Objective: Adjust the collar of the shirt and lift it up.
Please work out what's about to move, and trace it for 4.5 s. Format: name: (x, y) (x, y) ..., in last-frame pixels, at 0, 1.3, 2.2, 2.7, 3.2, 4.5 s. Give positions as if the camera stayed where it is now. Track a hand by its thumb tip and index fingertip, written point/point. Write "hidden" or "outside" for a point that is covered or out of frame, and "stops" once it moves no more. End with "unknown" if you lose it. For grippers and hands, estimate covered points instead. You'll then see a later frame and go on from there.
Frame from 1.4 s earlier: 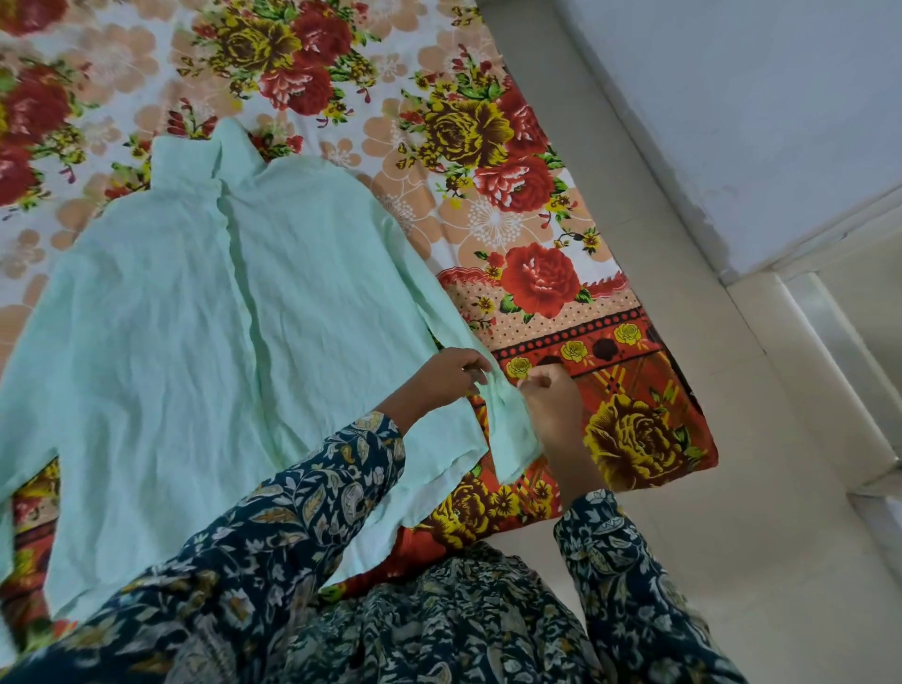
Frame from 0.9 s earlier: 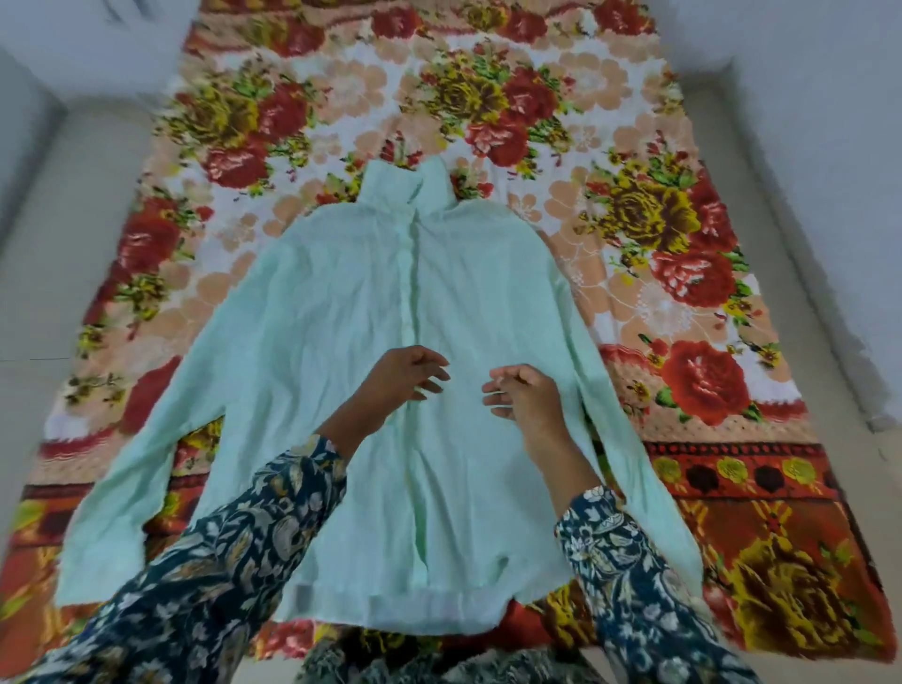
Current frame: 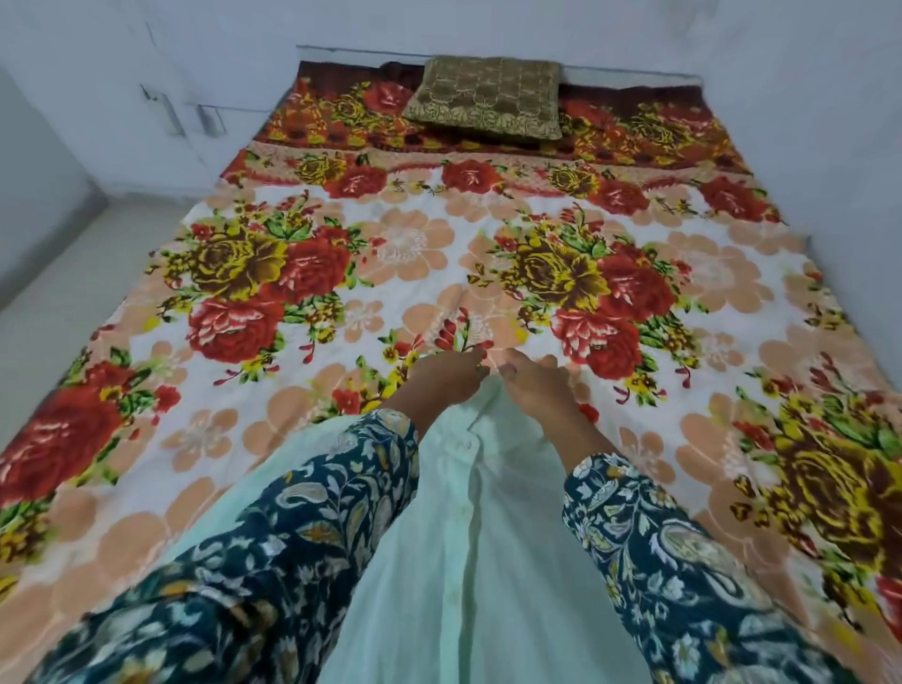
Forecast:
mint green button-up shirt: (462, 578) (456, 581) (449, 582) (452, 590) (453, 617) (454, 625)
black plastic hanger: hidden (461, 413) (448, 415) (455, 419) (456, 429) (453, 434)
left hand: (480, 364)/(482, 353) (404, 372)/(403, 371) (401, 381)/(410, 399) (385, 396)/(403, 403) (377, 398)/(391, 403) (363, 437)/(363, 427)
right hand: (505, 360)/(507, 353) (510, 391)/(516, 381) (530, 389)/(523, 382) (526, 390)/(514, 377) (519, 404)/(522, 419) (541, 447)/(535, 430)

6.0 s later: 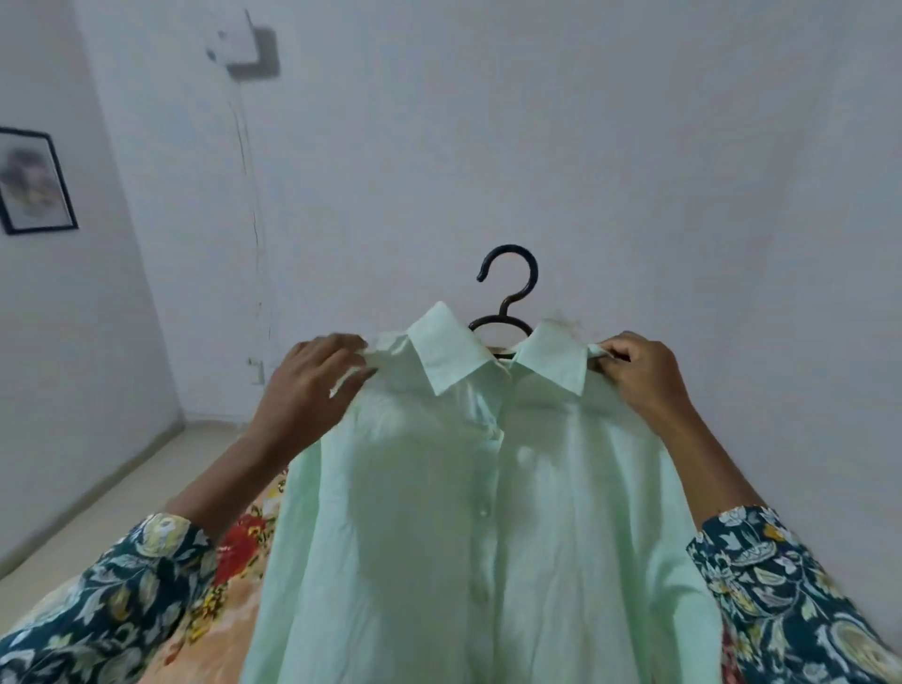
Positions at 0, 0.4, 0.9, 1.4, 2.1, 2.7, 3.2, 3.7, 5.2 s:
mint green button-up shirt: (486, 543) (493, 454) (506, 432) (503, 421) (486, 450) (473, 465) (470, 472) (471, 475) (523, 490)
black plastic hanger: (500, 334) (507, 238) (531, 212) (531, 206) (504, 249) (493, 249) (487, 258) (480, 258) (534, 265)
left hand: (376, 362)/(360, 367) (379, 230)/(378, 237) (321, 227)/(333, 234) (367, 210)/(355, 223) (371, 235)/(385, 242) (342, 252)/(353, 268) (340, 267)/(355, 280) (350, 275)/(370, 279) (447, 209)/(450, 261)
right hand: (596, 355)/(590, 350) (624, 266)/(610, 260) (654, 248)/(638, 238) (645, 244)/(645, 236) (609, 282)/(603, 274) (582, 260)/(570, 250) (550, 284)/(544, 254) (589, 307)/(591, 300) (660, 297)/(621, 277)

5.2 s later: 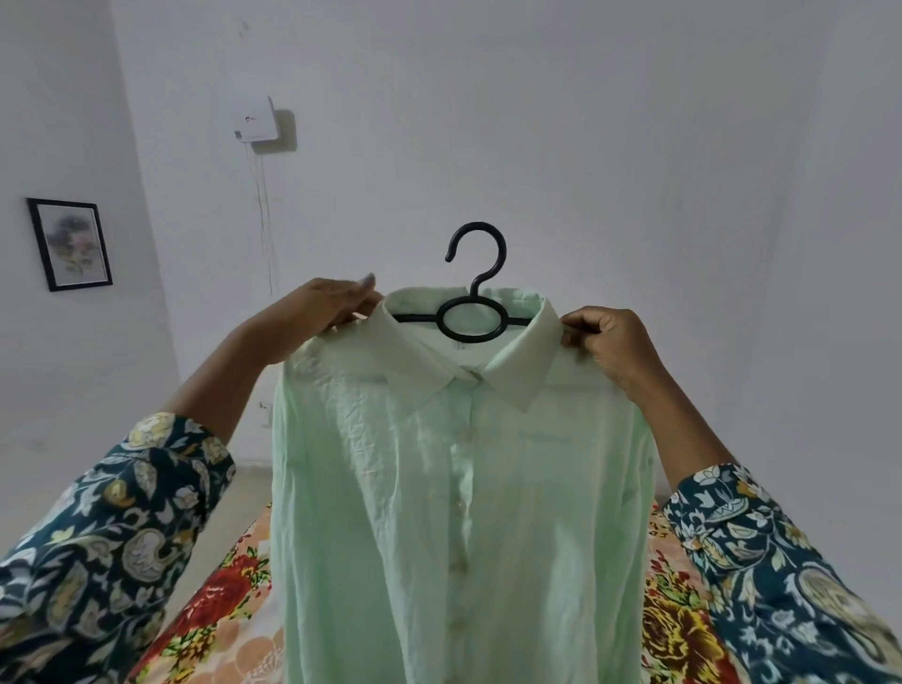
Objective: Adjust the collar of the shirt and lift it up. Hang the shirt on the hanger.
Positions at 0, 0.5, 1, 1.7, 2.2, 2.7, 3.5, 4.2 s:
mint green button-up shirt: (462, 519) (460, 538) outside hidden hidden hidden hidden hidden
black plastic hanger: (472, 319) (485, 324) (743, 385) hidden hidden hidden hidden hidden
left hand: (385, 276)/(397, 317) (344, 332)/(358, 330) (448, 343)/(467, 345) unknown
right hand: (591, 344)/(556, 327) (595, 341)/(579, 334) outside unknown

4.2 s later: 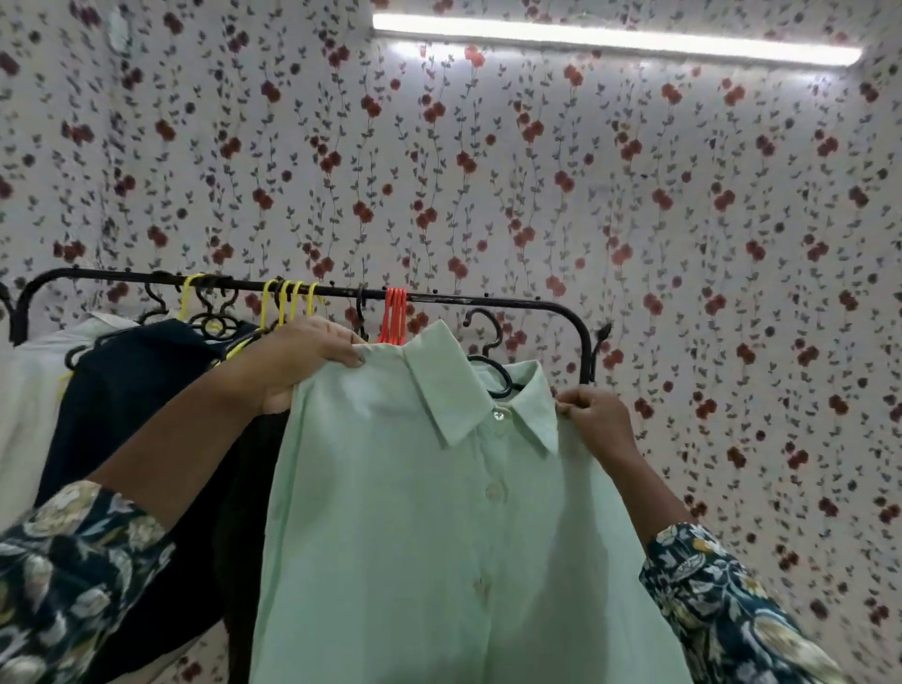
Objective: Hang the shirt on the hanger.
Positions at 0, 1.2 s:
mint green button-up shirt: (472, 536) (455, 433)
black plastic hanger: (486, 377) (460, 307)
left hand: (363, 366)/(376, 363) (445, 322)/(443, 326)
right hand: (560, 406)/(551, 400) (498, 400)/(492, 400)

